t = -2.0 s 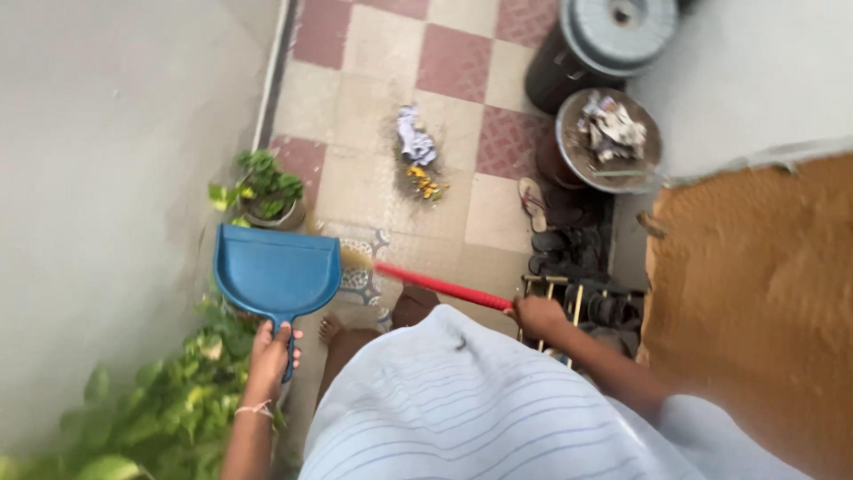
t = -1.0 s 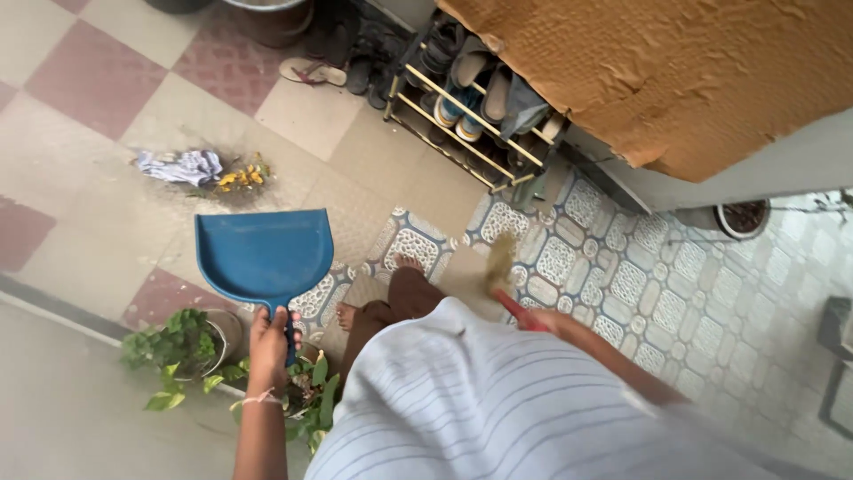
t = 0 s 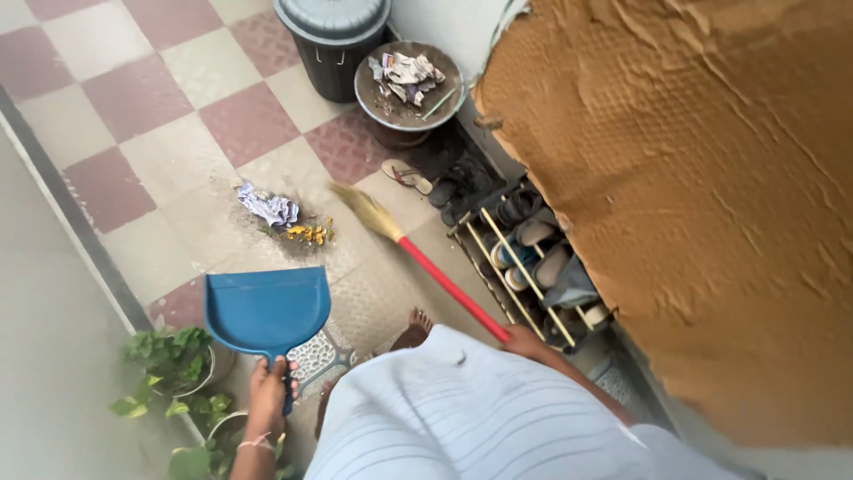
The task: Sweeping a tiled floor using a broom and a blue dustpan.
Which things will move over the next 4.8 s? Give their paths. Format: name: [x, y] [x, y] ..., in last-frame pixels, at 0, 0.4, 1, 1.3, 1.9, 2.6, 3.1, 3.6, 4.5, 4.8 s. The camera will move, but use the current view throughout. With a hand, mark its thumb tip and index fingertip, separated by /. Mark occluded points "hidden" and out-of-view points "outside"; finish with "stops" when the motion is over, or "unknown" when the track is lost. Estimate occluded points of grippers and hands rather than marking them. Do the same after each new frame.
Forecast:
blue dustpan: [267, 312] [258, 299] [207, 281] [262, 268] [218, 221] [187, 164] [219, 187] [206, 172] [234, 273] [237, 245]
red-handled grass broom: [424, 263] [420, 268] [356, 164] [353, 114] [276, 37] outside outside [171, 21] [265, 86] [296, 53]
crumpled white and purple paper: [268, 207] [268, 207] [268, 207] [268, 207] [268, 207] [268, 207] [268, 207] [268, 207] [219, 162] [231, 139]
left hand: [280, 355]/[284, 358] [282, 337]/[287, 339] [255, 305]/[262, 307] [304, 280]/[309, 281] [266, 235]/[271, 238] [230, 175]/[237, 178] [262, 184]/[266, 187] [251, 167]/[257, 168] [284, 277]/[292, 275] [286, 251]/[292, 251]
right hand: [501, 347]/[501, 339] [481, 312]/[483, 308] [452, 176]/[446, 179] [471, 103]/[442, 99] [379, 45]/[357, 43] outside outside outside [335, 12]/[314, 31] outside

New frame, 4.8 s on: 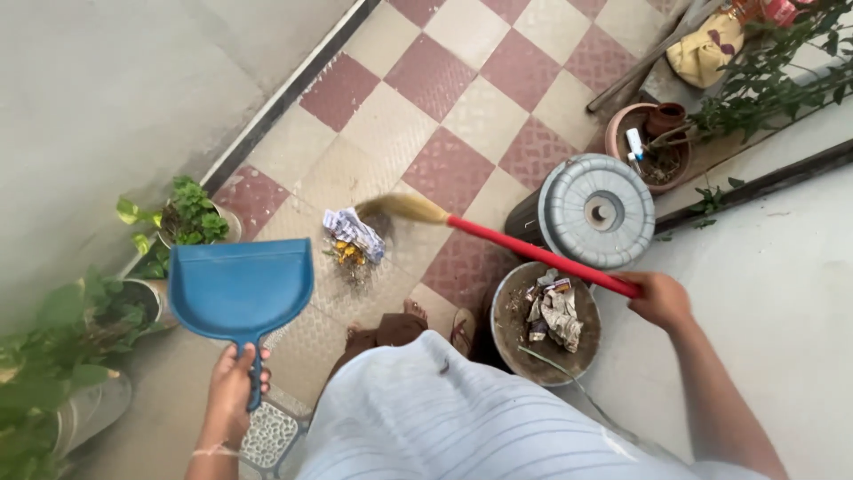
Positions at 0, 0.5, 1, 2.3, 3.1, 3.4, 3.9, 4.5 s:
blue dustpan: [241, 291] [194, 263] [116, 248] [188, 365] [207, 387] [198, 381] [213, 352] [254, 239]
red-handled grass broom: [486, 233] [427, 181] [234, 205] [363, 335] [391, 365] [416, 350] [402, 370] [481, 215]
crumpled white and purple paper: [355, 232] [402, 267] stops
pile of yellow scraps and dirt: [348, 253] [348, 253] [348, 253] [351, 248] [386, 230] stops
left hand: [251, 342]/[256, 346] [193, 318]/[199, 322] [116, 306]/[121, 311] [196, 427]/[202, 429] [221, 449]/[227, 452] [208, 443]/[213, 445] [219, 410]/[223, 411] [247, 295]/[250, 298]
right hand: [627, 299]/[608, 270] [432, 232]/[439, 232] [285, 270]/[287, 273] [434, 416]/[441, 442] [492, 446]/[509, 450] [502, 412]/[517, 411] [487, 427]/[505, 434] [538, 333]/[536, 336]

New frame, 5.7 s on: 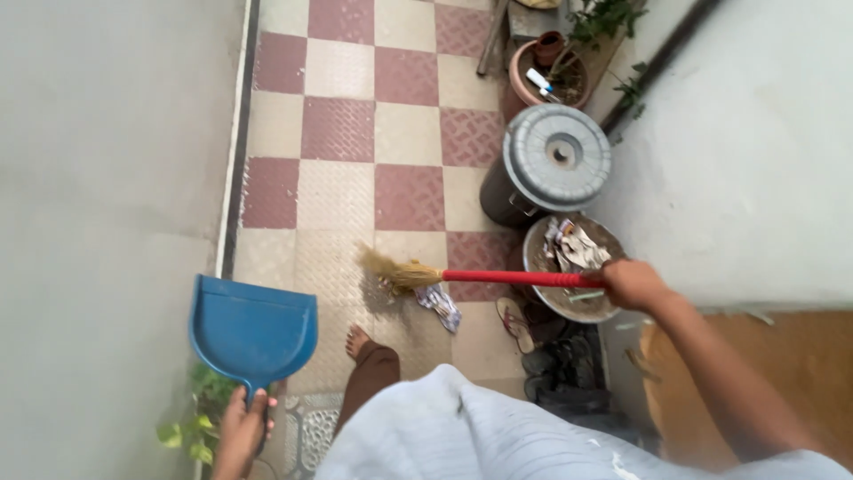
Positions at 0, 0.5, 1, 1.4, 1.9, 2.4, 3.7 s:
blue dustpan: [253, 333] [242, 476] outside [265, 465] [289, 452] [354, 431] [385, 339]
red-handled grass broom: [473, 276] [436, 380] [403, 391] [481, 402] [496, 412] [526, 349] [490, 321]
crumpled white and purple paper: [440, 305] [440, 305] [440, 305] [440, 305] [427, 290] [412, 269] [412, 269]
pile of yellow scraps and dirt: [404, 276] [420, 329] [420, 329] [428, 344] [397, 280] stops
left hand: [262, 391]/[265, 390] outside outside outside outside outside [377, 376]/[362, 374]
right hand: [616, 294]/[589, 281] [571, 432]/[560, 427] [494, 441]/[502, 442] outside outside [614, 431]/[617, 458] [527, 373]/[527, 375]

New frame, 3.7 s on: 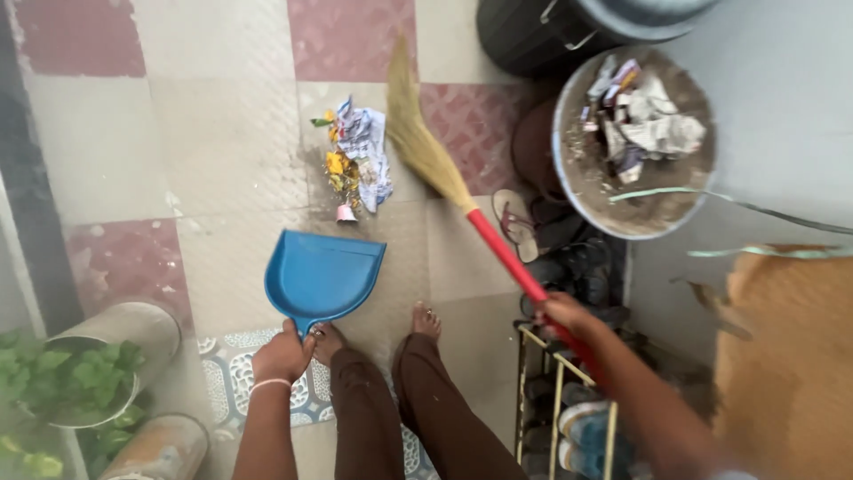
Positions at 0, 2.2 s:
blue dustpan: [324, 276] [441, 194]
crumpled white and purple paper: [364, 151] [391, 219]
pile of yellow scraps and dirt: [339, 167] [391, 138]
left hand: [312, 338]/[290, 332] [403, 261]/[379, 265]

